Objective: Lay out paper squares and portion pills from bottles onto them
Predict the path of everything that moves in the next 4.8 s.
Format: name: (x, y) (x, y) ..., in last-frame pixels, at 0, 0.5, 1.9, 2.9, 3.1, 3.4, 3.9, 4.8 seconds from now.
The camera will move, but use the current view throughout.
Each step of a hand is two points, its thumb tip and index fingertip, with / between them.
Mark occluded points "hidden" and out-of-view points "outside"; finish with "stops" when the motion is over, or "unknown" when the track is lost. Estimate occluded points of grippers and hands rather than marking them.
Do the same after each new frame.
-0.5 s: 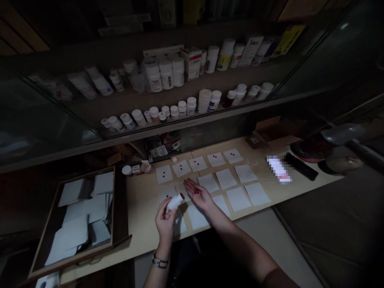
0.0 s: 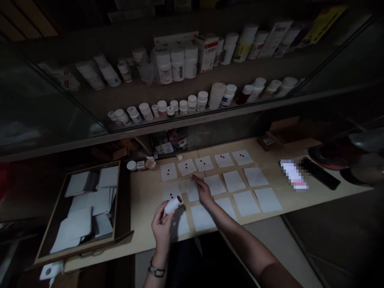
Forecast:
white pill bottle: (173, 205) (164, 209) (166, 206) (183, 201) (184, 201) (185, 201) (224, 202) (240, 195)
left hand: (172, 211)/(167, 205) (164, 215)/(158, 208) (166, 211)/(160, 205) (185, 205)/(180, 199) (185, 205)/(180, 199) (187, 205)/(182, 198) (223, 206)/(219, 198) (237, 203)/(238, 195)
right hand: (194, 187)/(192, 180) (188, 189)/(185, 182) (215, 177)/(212, 168) (200, 192)/(199, 192) (211, 186)/(210, 186) (213, 184)/(211, 183) (228, 183)/(218, 189) (237, 178)/(234, 184)

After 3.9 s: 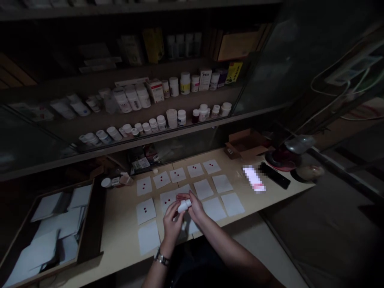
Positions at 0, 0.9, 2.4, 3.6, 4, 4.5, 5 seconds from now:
white pill bottle: (184, 206) (197, 198) (192, 199) stops
left hand: (183, 209)/(181, 202) (195, 205)/(195, 198) (190, 204)/(189, 198) (192, 206)/(189, 199) stops
right hand: (188, 188)/(180, 194) (198, 183)/(194, 188) (198, 183)/(196, 186) (199, 182)/(197, 185) stops

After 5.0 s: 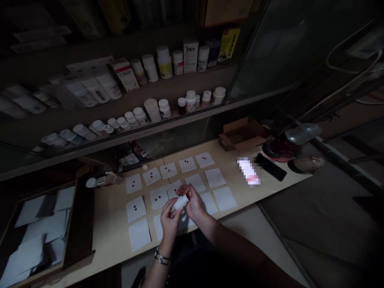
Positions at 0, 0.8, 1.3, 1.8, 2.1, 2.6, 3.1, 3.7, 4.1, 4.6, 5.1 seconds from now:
white pill bottle: (181, 202) (180, 204) (177, 204) (174, 203) (170, 202) (199, 204) (211, 192) (212, 191) (206, 191) stops
left hand: (182, 208)/(178, 201) (180, 208)/(177, 201) (177, 209)/(173, 202) (173, 208)/(169, 202) (171, 207)/(167, 200) (198, 209)/(197, 201) (209, 200)/(211, 193) (210, 199)/(210, 191) (207, 195)/(202, 190) (205, 195)/(199, 190) (205, 194)/(198, 189)
right hand: (189, 184)/(183, 188) (187, 187)/(184, 190) (193, 181)/(190, 177) (190, 185)/(185, 178) (193, 178)/(192, 170) (201, 186)/(195, 192) (211, 177)/(206, 182) (212, 175)/(208, 180) (212, 176)/(208, 178) (212, 178)/(207, 175) (210, 179)/(208, 171)

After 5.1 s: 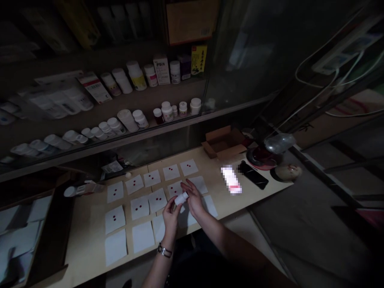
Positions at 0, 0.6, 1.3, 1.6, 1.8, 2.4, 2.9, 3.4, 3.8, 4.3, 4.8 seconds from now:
white pill bottle: (181, 198) (179, 199) (175, 200) (174, 202) (175, 202) (155, 226) (106, 248) (100, 249) (99, 253) (97, 254) (92, 257)
left hand: (181, 204)/(176, 198) (179, 205)/(175, 199) (174, 205)/(171, 199) (173, 206)/(171, 200) (173, 207)/(170, 201) (155, 233)/(153, 227) (102, 256)/(104, 247) (94, 261)/(96, 255) (92, 264)/(93, 259) (92, 266)/(92, 261) (87, 269)/(88, 263)
right hand: (186, 188)/(187, 180) (184, 187)/(187, 177) (192, 186)/(188, 180) (191, 186)/(188, 180) (191, 184)/(188, 178) (160, 205)/(153, 211) (120, 222)/(109, 232) (116, 223)/(104, 232) (110, 226)/(99, 236) (106, 228)/(98, 237) (107, 229)/(98, 240)

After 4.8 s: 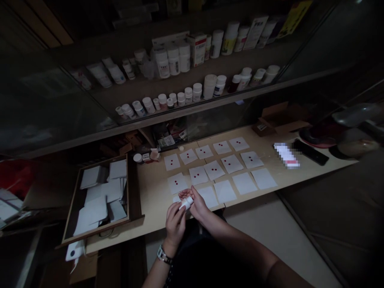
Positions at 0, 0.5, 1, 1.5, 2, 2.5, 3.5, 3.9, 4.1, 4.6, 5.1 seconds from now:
white pill bottle: (186, 204) (180, 202) (176, 202) (168, 204) (169, 205) (172, 204) (167, 205) (167, 206) (170, 206) (194, 201) (202, 207)
left hand: (183, 213)/(186, 207) (178, 209)/(177, 202) (175, 207)/(172, 202) (167, 209)/(163, 204) (167, 211)/(165, 205) (171, 209)/(169, 202) (167, 211)/(164, 203) (167, 212)/(165, 205) (169, 211)/(167, 204) (193, 207)/(189, 200) (200, 214)/(202, 201)
right hand: (192, 184)/(186, 192) (186, 186)/(183, 189) (186, 191)/(185, 190) (178, 205)/(173, 202) (182, 202)/(175, 200) (180, 204)/(177, 203) (183, 199)/(181, 200) (183, 202)/(181, 200) (185, 200)/(181, 197) (201, 204)/(198, 204) (207, 210)/(205, 212)

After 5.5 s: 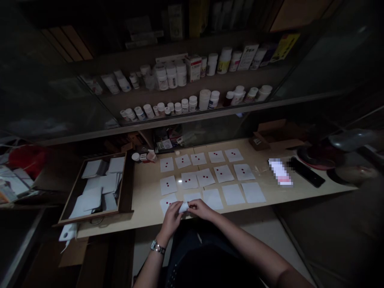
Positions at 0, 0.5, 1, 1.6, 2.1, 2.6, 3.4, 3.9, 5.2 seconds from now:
right hand: (187, 210)/(189, 212) (192, 209)/(189, 211) (186, 206)/(190, 210) (189, 203)/(188, 204) (194, 200)/(192, 201) (193, 200)/(191, 199) (192, 208)/(193, 211) (189, 209)/(193, 213) (192, 199)/(189, 200)

